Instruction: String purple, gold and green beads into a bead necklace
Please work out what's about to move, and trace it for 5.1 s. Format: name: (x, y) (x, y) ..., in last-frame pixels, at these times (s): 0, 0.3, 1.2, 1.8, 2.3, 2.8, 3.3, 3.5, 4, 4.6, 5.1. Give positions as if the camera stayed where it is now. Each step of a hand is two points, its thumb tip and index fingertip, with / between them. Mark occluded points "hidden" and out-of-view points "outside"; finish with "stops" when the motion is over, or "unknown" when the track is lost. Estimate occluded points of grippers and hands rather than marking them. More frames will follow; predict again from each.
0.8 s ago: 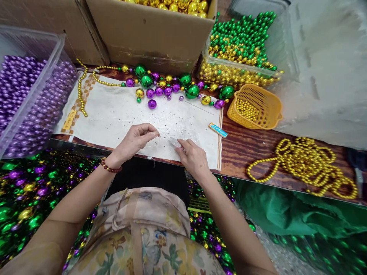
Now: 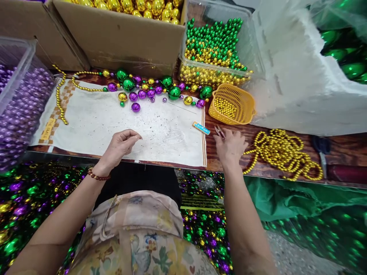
long beading needle: (181, 107) (181, 107) (181, 107) (181, 107) (181, 107) (181, 107) hidden hidden hidden (165, 140) (160, 142)
thin white thread: (143, 139) (138, 135) (114, 127) (148, 149) (164, 148) (170, 154) (162, 161) (164, 160) (163, 160) (160, 155) (155, 157)
left hand: (141, 136)/(141, 139) (135, 133)/(135, 136) (107, 123)/(109, 127) (140, 156)/(142, 160) (155, 157)/(155, 162) (163, 161)/(163, 165) (186, 114)/(187, 114) (194, 108)/(192, 111) (200, 107)/(201, 110) (165, 143)/(166, 141) (160, 146)/(165, 141)
right hand: (214, 134)/(217, 131) (171, 140)/(166, 136) (89, 175)/(87, 168) (157, 137)/(150, 139) (171, 136)/(168, 136) (181, 138)/(176, 138) (188, 143)/(185, 147) (193, 145)/(190, 149) (192, 143)/(186, 144) (173, 143)/(170, 146) (164, 142)/(162, 148)

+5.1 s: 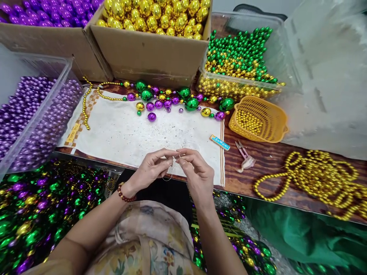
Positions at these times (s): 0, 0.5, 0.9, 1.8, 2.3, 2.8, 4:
long beading needle: (175, 157) (174, 158) (174, 158) (175, 158) hidden hidden (176, 149)
thin white thread: (169, 173) (168, 173) (168, 173) (168, 174) (174, 155) (190, 167) hidden
left hand: (175, 162)/(180, 156) (174, 162)/(180, 158) (174, 162)/(181, 159) (173, 162)/(186, 160) (164, 157)/(174, 152) (180, 165)/(187, 165) (142, 112)/(141, 112)

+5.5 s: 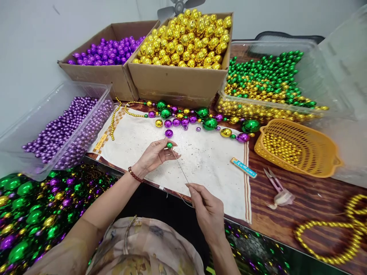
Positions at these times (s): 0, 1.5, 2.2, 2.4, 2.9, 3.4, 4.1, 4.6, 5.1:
long beading needle: (181, 169) (186, 162) (176, 161) (176, 161) (175, 161) (170, 158) (163, 162) (163, 162) (160, 158)
small green bead: (169, 146) (188, 181) (180, 181) (179, 179) (176, 176) (171, 173) (162, 179) (162, 177) (160, 172)
large purple bead: (169, 134) (175, 138) (169, 134) (171, 136) (172, 144) (165, 139) (160, 140) (161, 144) (158, 140)
left hand: (170, 139)/(175, 146) (179, 144)/(178, 131) (168, 132)/(169, 128) (170, 134)/(172, 129) (173, 144)/(172, 135) (165, 137)/(164, 133) (164, 139)/(162, 134) (163, 142)/(164, 136) (158, 136)/(159, 134)
right hand: (191, 188)/(184, 187) (190, 188)/(185, 186) (182, 187)/(177, 187) (181, 186)/(176, 186) (178, 182)/(173, 183) (172, 181)/(168, 181) (163, 187)/(158, 188) (162, 184)/(158, 185) (159, 179)/(155, 181)

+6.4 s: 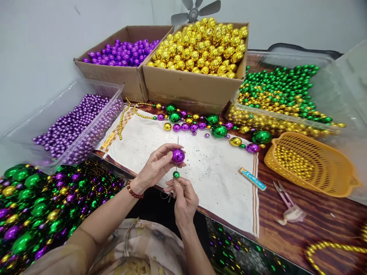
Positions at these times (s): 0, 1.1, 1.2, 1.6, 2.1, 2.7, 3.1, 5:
long beading needle: (177, 156) (220, 164) (224, 164) (218, 168) (216, 168) (241, 158) (224, 157) (281, 190)
thin white thread: (167, 196) hidden hidden hidden hidden hidden hidden (233, 186)
small green bead: (176, 175) (215, 184) (218, 185) (216, 188) (215, 188) (238, 188) (226, 187) hidden
large purple bead: (178, 156) (217, 174) (221, 175) (218, 178) (215, 178) (239, 173) (225, 172) (205, 184)
small gold bead: hidden hidden hidden hidden hidden (258, 125) (226, 130) hidden
left hand: (175, 152)/(181, 147) (197, 135)/(199, 133) (203, 133)/(204, 132) (270, 103)/(271, 105) (254, 111)/(256, 111) (262, 121)/(266, 122) (229, 126)/(234, 126) (228, 184)/(217, 188)
right hand: (176, 181)/(172, 181) (215, 189)/(210, 190) (217, 190)/(210, 191) (219, 193)/(210, 195) (218, 193)/(209, 196) (240, 196)/(231, 199) (229, 194)/(221, 200) (258, 185)/(252, 185)

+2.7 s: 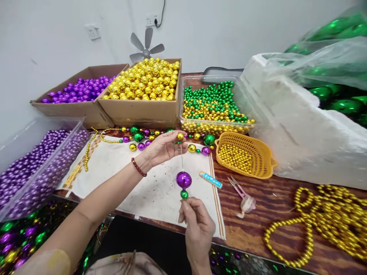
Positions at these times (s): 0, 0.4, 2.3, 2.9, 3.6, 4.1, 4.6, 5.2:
long beading needle: (182, 165) (169, 168) (208, 187) hidden hidden (239, 205) (240, 204) (243, 205)
thin white thread: hidden hidden (178, 194) (227, 221) (300, 261) (288, 255) (291, 255) (295, 258)
short gold bead strand: (88, 150) (88, 150) (88, 150) (105, 146) (109, 149) stops
small green bead: (184, 194) (176, 196) hidden hidden hidden hidden hidden hidden
large purple bead: (183, 180) (165, 182) (142, 202) hidden hidden hidden hidden hidden
small gold bead: (180, 137) (153, 147) hidden hidden hidden hidden hidden hidden
left hand: (181, 134)/(185, 134) (160, 142)/(164, 141) (171, 193)/(166, 199) (115, 167)/(118, 168) (199, 151)/(202, 146) outside/(361, 95) (357, 122)/(355, 101) (286, 151)/(280, 134)
right hand: (185, 201)/(181, 207) (173, 203)/(171, 211) (192, 188)/(194, 188) unknown

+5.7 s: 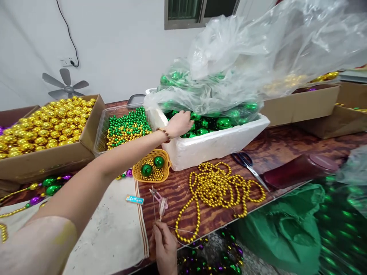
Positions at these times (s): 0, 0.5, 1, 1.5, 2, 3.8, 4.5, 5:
long beading needle: (154, 206) (155, 205) (153, 204) (155, 203) (157, 202) hidden (77, 184) (84, 186)
thin white thread: (185, 231) (184, 231) (183, 231) hidden hidden outside outside outside
large green bead: hidden hidden hidden hidden (114, 171) (29, 242) (37, 239) (32, 227)

